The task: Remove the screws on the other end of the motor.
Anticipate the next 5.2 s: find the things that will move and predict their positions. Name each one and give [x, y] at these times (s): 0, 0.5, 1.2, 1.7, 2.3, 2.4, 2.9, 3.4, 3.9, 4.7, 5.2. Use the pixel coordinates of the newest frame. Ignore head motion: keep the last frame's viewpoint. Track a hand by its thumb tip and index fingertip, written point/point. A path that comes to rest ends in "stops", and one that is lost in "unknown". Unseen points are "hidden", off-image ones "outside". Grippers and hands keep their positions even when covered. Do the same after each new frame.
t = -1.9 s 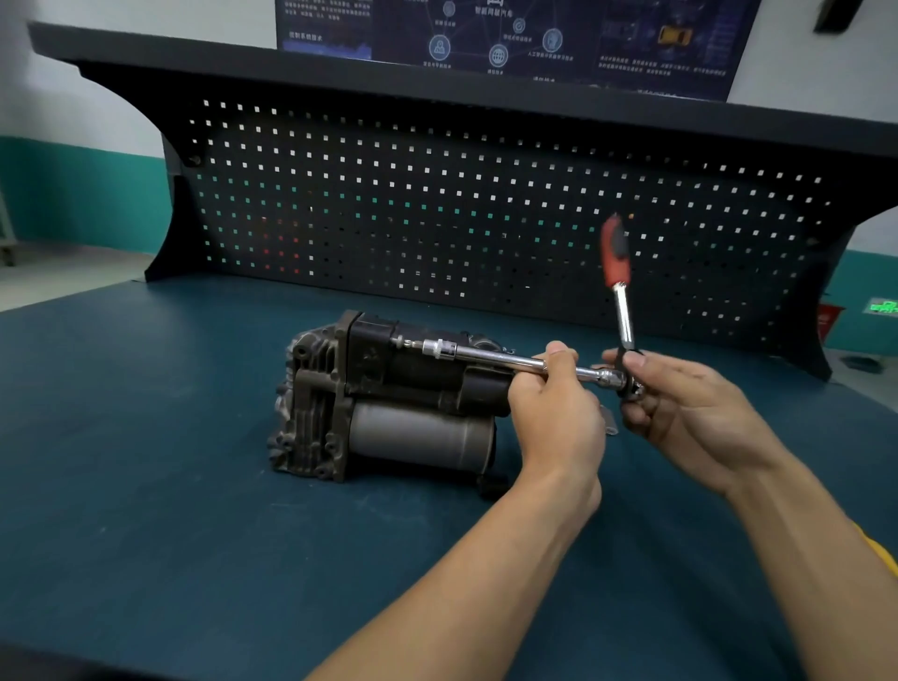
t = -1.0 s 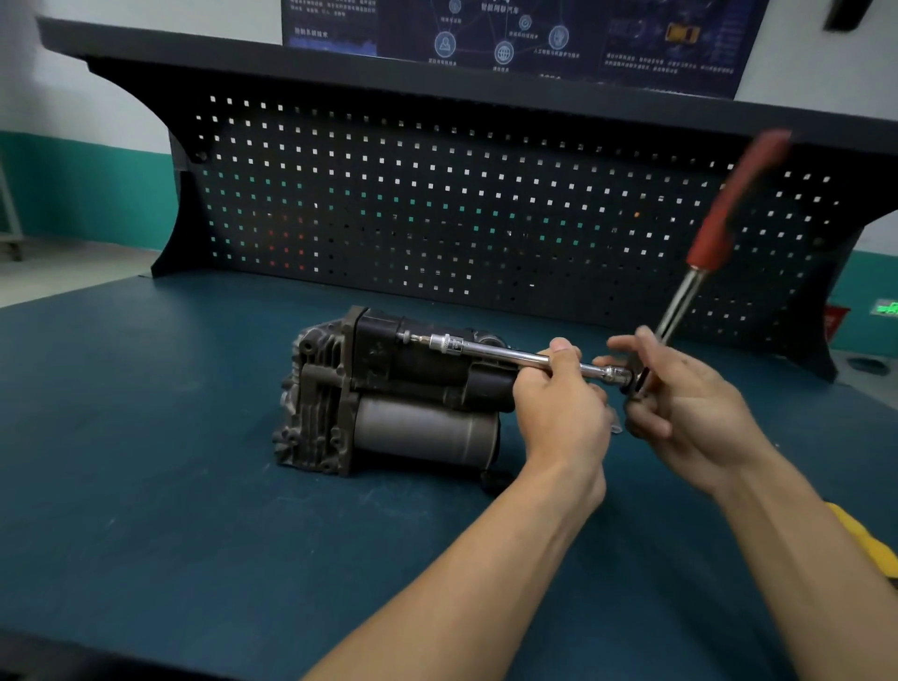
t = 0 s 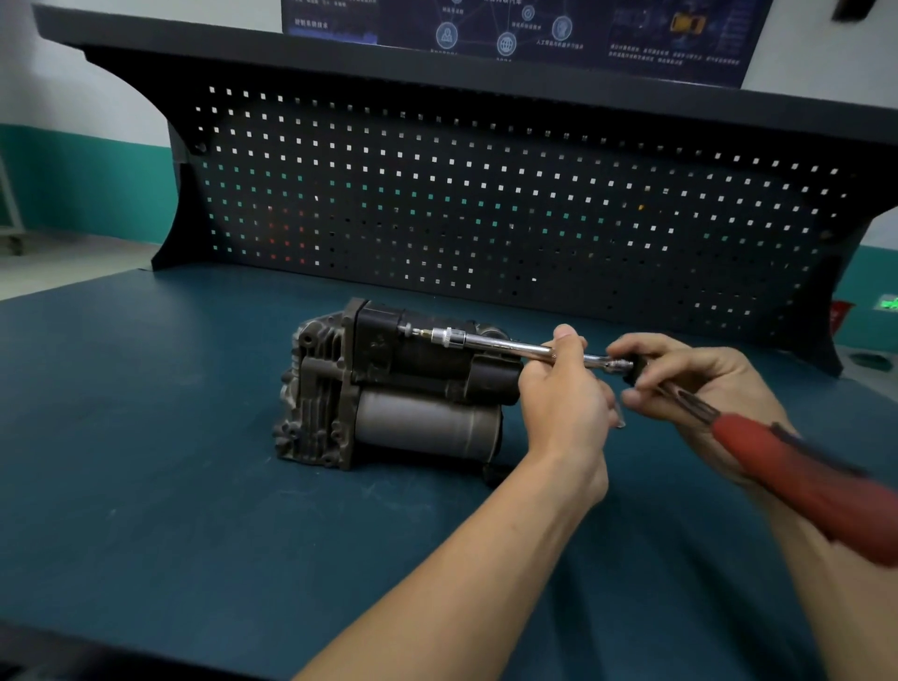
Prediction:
right hand: [627, 408]/[636, 388] [646, 327]/[613, 346] [631, 348]/[607, 357] [620, 411]/[631, 391] [645, 324]/[588, 351] [645, 327]/[585, 356] [636, 361]/[620, 326] [624, 384]/[614, 347] [632, 329]/[580, 346] [619, 345]/[598, 374] [640, 402]/[646, 371]

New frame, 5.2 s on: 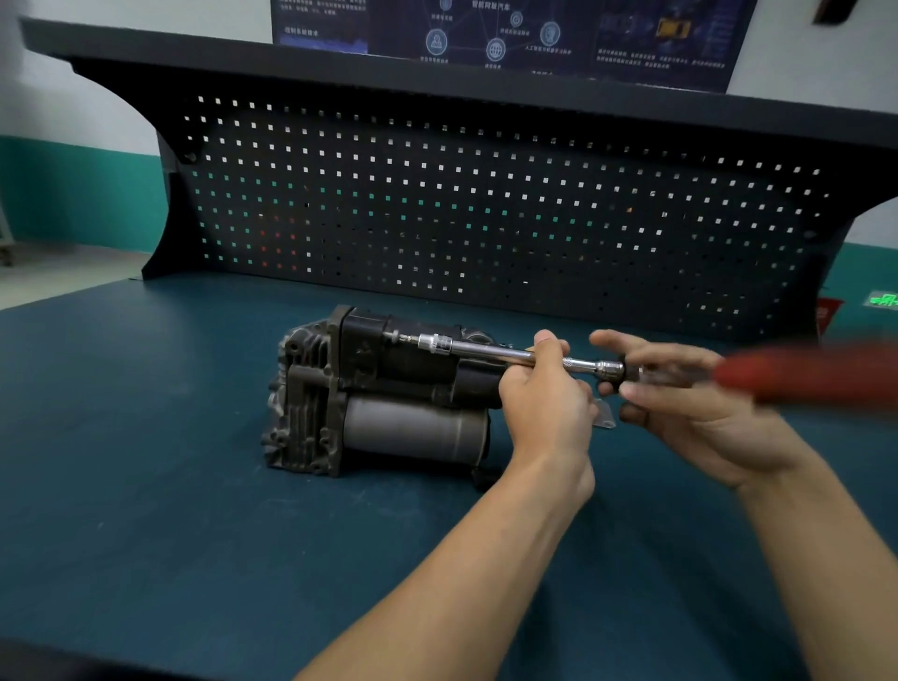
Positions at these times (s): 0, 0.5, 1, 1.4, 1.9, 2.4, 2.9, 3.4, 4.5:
right hand: [625, 403]/[629, 372] [622, 376]/[614, 346] [615, 339]/[582, 364] [633, 364]/[613, 325] [617, 403]/[614, 367] [621, 331]/[582, 361] [626, 359]/[597, 348] [606, 409]/[593, 388] [615, 360]/[591, 356]

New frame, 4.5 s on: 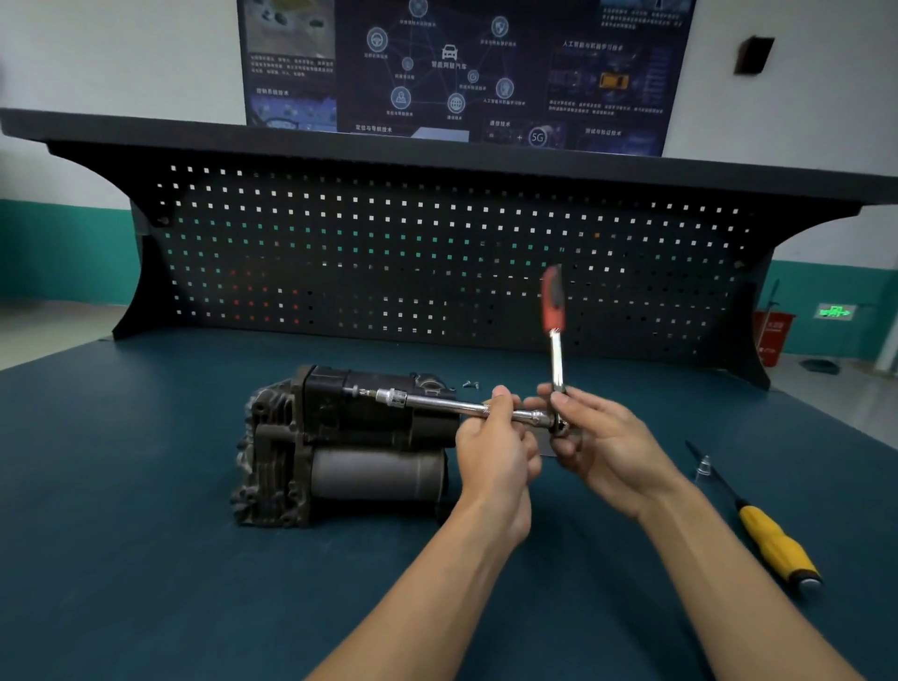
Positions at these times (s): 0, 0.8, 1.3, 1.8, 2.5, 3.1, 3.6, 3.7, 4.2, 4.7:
red-handled ratchet wrench with extension bar: [558, 420] [559, 410] [557, 418] [552, 417] [611, 460] [617, 513] [609, 526] stops
left hand: [505, 389]/[522, 406] [499, 382]/[519, 399] [499, 386]/[517, 403] [497, 385]/[517, 401] [572, 430]/[571, 444] [400, 405]/[400, 386] [354, 395]/[364, 378] [354, 398]/[361, 385] [355, 400]/[367, 375] [355, 400]/[365, 386]
right hand: [551, 399]/[533, 396] [563, 405]/[550, 384] [549, 390]/[538, 416] [535, 451]/[540, 444] [596, 416]/[595, 446] [586, 495]/[613, 518] [528, 427]/[541, 453] [514, 425]/[521, 448] [476, 411]/[474, 444] [394, 455]/[434, 381]

